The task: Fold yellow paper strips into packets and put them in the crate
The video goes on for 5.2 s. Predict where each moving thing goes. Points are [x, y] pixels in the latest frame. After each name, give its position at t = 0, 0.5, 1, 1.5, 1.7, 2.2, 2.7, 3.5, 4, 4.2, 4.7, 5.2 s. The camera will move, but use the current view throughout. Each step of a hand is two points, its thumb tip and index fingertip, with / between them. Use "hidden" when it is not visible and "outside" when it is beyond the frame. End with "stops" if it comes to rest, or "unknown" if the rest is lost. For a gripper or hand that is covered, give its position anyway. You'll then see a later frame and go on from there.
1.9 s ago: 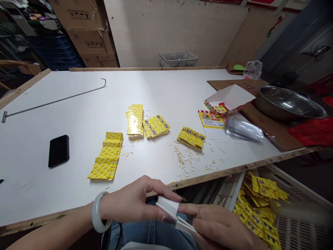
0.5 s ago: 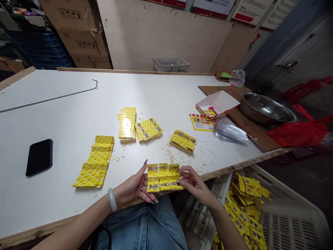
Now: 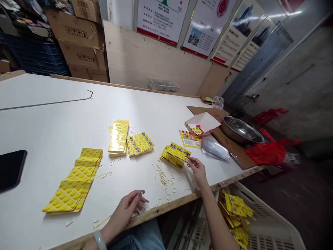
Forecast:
yellow printed paper strips: [140, 143] [140, 143] [140, 143] [141, 142] [140, 142] [141, 143] [140, 151] [140, 179] [138, 191] [139, 202] [142, 207] [142, 204]
left hand: [140, 193]/[145, 192] [140, 170]/[141, 167] [140, 154]/[140, 149] [139, 153]/[140, 149] [139, 153]/[140, 150] [139, 153]/[140, 149] [126, 156]/[119, 139] [136, 183]/[139, 182] [140, 197]/[139, 199] [138, 197]/[135, 200] [140, 189]/[139, 192] [144, 183]/[142, 181]
right hand: [187, 162]/[186, 159] [192, 165]/[191, 163] [189, 162]/[188, 159] [151, 141]/[151, 143] [150, 141]/[149, 139] [151, 143]/[149, 143] [153, 155]/[148, 154] [150, 168]/[148, 166] [132, 207]/[138, 173] [137, 207]/[132, 192] [140, 202]/[135, 207] [142, 191]/[145, 185]

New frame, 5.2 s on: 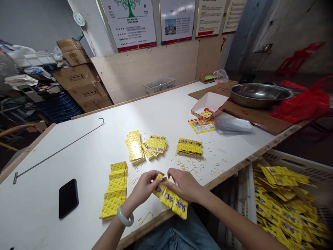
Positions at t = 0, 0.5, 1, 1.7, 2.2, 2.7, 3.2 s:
yellow printed paper strips: [170, 197] [168, 188] [170, 182] [172, 173] [174, 171] [181, 174] [181, 176]
left hand: [164, 178]/[163, 177] [152, 177]/[153, 165] [172, 197]/[159, 175] [179, 198]/[167, 170] [189, 200]/[175, 173] [173, 184]/[171, 165] [181, 199]/[188, 181]
right hand: [164, 184]/[167, 180] [171, 175]/[176, 183] [176, 178]/[175, 183] unknown

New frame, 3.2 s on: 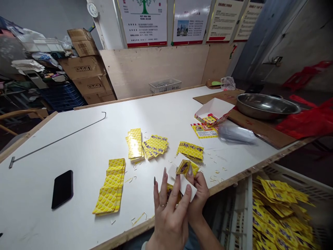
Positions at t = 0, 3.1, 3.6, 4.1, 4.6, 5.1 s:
yellow printed paper strips: [182, 181] [196, 188] [189, 180] [191, 188] [176, 173] [178, 173]
left hand: [180, 204]/[189, 186] [210, 221]/[177, 165] [167, 175]/[163, 150] [189, 179]/[190, 160] [170, 175]/[170, 160] [173, 174]/[168, 158]

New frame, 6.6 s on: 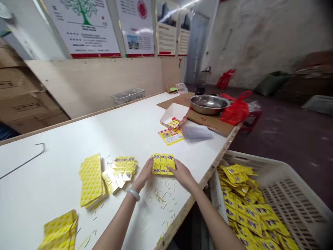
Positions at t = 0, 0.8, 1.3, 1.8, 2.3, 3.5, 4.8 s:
yellow printed paper strips: [123, 169] [120, 172] [116, 174] [107, 184] [120, 203] [122, 221] [137, 200]
right hand: [170, 165]/[173, 159] [126, 167]/[135, 165] [126, 166]/[127, 160] [118, 183]/[118, 179] [129, 196]/[129, 187] [121, 221]/[119, 202] [143, 190]/[144, 200]

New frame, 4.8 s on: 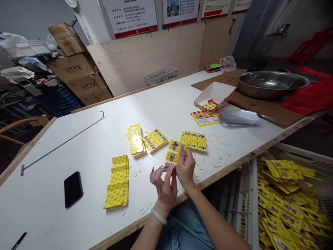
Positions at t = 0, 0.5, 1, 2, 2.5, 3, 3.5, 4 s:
yellow printed paper strips: [175, 156] [175, 154] [182, 154] [187, 157] [185, 158] [187, 163] [187, 164] [188, 166]
left hand: [171, 174]/[171, 167] [163, 170]/[170, 165] [174, 184]/[185, 178] [179, 177]/[174, 163] [184, 179]/[191, 172] [186, 177]/[169, 151] [173, 173]/[173, 157] [172, 164]/[170, 158]
right hand: [182, 149]/[181, 157] [179, 150]/[178, 156] [191, 148]/[187, 154] [198, 151]/[193, 157] [190, 153]/[190, 161] [193, 158]/[191, 164] [196, 159]/[190, 161] [198, 160]/[190, 157]

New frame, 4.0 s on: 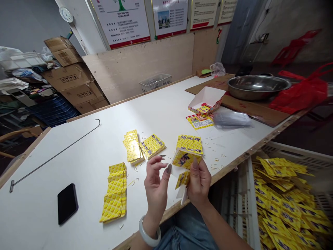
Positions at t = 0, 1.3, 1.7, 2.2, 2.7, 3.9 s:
yellow printed paper strips: [184, 170] [172, 160] [169, 154] [173, 157] [179, 154] [176, 175]
left hand: [167, 169]/[165, 163] [176, 167]/[181, 170] [174, 161]/[176, 160] [168, 159]/[161, 148] [183, 171]/[181, 155] [173, 158]/[170, 151]
right hand: [192, 163]/[185, 162] [180, 161]/[184, 149] [179, 156]/[178, 163] [180, 155]/[181, 164] [181, 161]/[178, 165] [180, 166]/[179, 156]

